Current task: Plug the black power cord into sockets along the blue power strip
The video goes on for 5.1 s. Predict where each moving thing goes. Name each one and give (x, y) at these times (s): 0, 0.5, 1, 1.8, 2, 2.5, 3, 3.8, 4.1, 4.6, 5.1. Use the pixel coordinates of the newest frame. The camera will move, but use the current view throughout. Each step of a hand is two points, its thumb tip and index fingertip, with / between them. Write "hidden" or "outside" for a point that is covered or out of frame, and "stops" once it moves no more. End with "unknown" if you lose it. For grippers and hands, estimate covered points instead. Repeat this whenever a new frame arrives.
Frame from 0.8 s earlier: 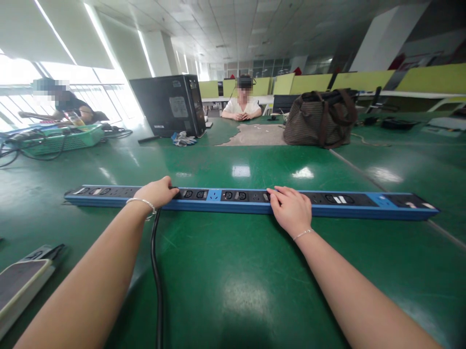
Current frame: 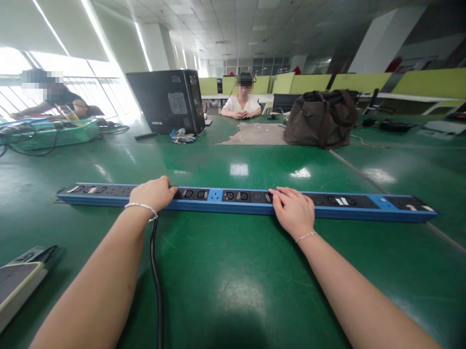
black power cord with plug: (154, 264) (154, 262) (163, 263) (159, 260) (158, 258) (165, 244) (166, 255) (195, 257) (201, 257) stops
left hand: (176, 187)/(168, 191) (175, 186)/(168, 191) (175, 187)/(167, 191) (175, 188)/(167, 191) (178, 185)/(168, 190) (145, 155)/(134, 160) (184, 177)/(179, 182) (214, 188)/(207, 191) (217, 189)/(209, 189) (217, 191)/(211, 189) (218, 192)/(213, 193)

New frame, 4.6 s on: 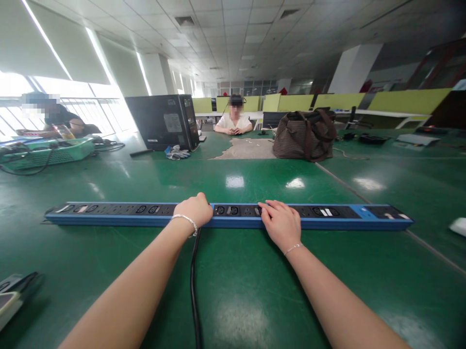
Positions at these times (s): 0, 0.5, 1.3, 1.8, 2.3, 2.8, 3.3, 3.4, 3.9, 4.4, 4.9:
left hand: (208, 206)/(203, 205) (209, 207)/(205, 208) (201, 218)/(203, 206) (206, 217)/(203, 205) (200, 216)/(202, 206) (204, 215)/(203, 206) stops
right hand: (265, 209)/(259, 205) (265, 208)/(259, 205) (266, 209)/(261, 204) (217, 226)/(212, 209) (202, 215)/(202, 208) (205, 216)/(202, 206) (210, 214)/(204, 202) (211, 214)/(204, 201) (210, 213)/(205, 201) (209, 213)/(201, 203) (208, 211)/(206, 201)

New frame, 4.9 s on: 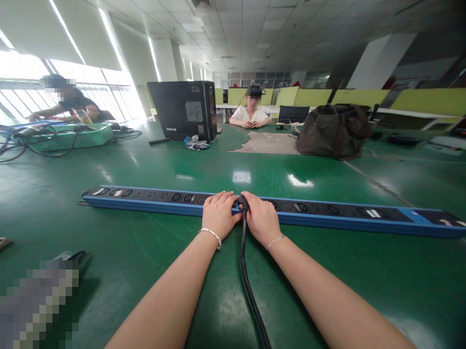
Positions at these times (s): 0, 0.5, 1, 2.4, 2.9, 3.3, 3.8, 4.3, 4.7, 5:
black power cord with plug: (243, 264) (288, 262) (322, 270) (305, 267) stops
right hand: (246, 204)/(241, 193) (285, 192)/(286, 183) (290, 201)/(285, 193) (285, 205)/(282, 198) (286, 206)/(282, 198) (286, 205)/(281, 198) (286, 203)/(285, 198) stops

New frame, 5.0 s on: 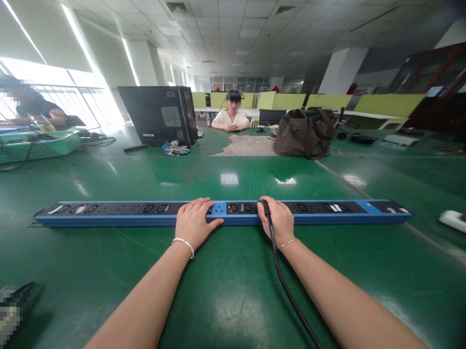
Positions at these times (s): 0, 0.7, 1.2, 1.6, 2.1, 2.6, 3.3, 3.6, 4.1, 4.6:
black power cord with plug: (277, 267) (275, 266) (334, 267) (365, 277) (354, 276) (342, 273) (346, 273) (348, 272) (348, 273) (348, 278)
right hand: (259, 204)/(260, 200) (259, 203)/(259, 198) (305, 194)/(301, 189) (325, 200)/(319, 198) (317, 203)/(311, 199) stops

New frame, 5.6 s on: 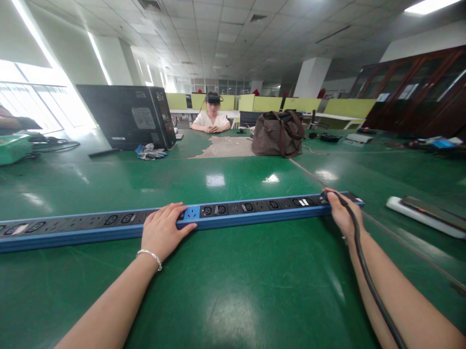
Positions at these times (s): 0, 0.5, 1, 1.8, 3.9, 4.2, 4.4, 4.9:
black power cord with plug: (347, 266) (362, 266) (360, 264) (357, 266) hidden hidden (372, 267) (367, 263)

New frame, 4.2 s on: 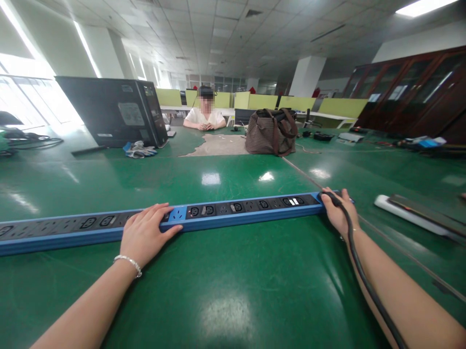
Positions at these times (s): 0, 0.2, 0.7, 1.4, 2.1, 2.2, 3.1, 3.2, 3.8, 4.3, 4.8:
black power cord with plug: hidden (359, 265) (354, 261) (353, 257) (360, 258) (358, 259) (342, 263) (343, 263) (345, 266) stops

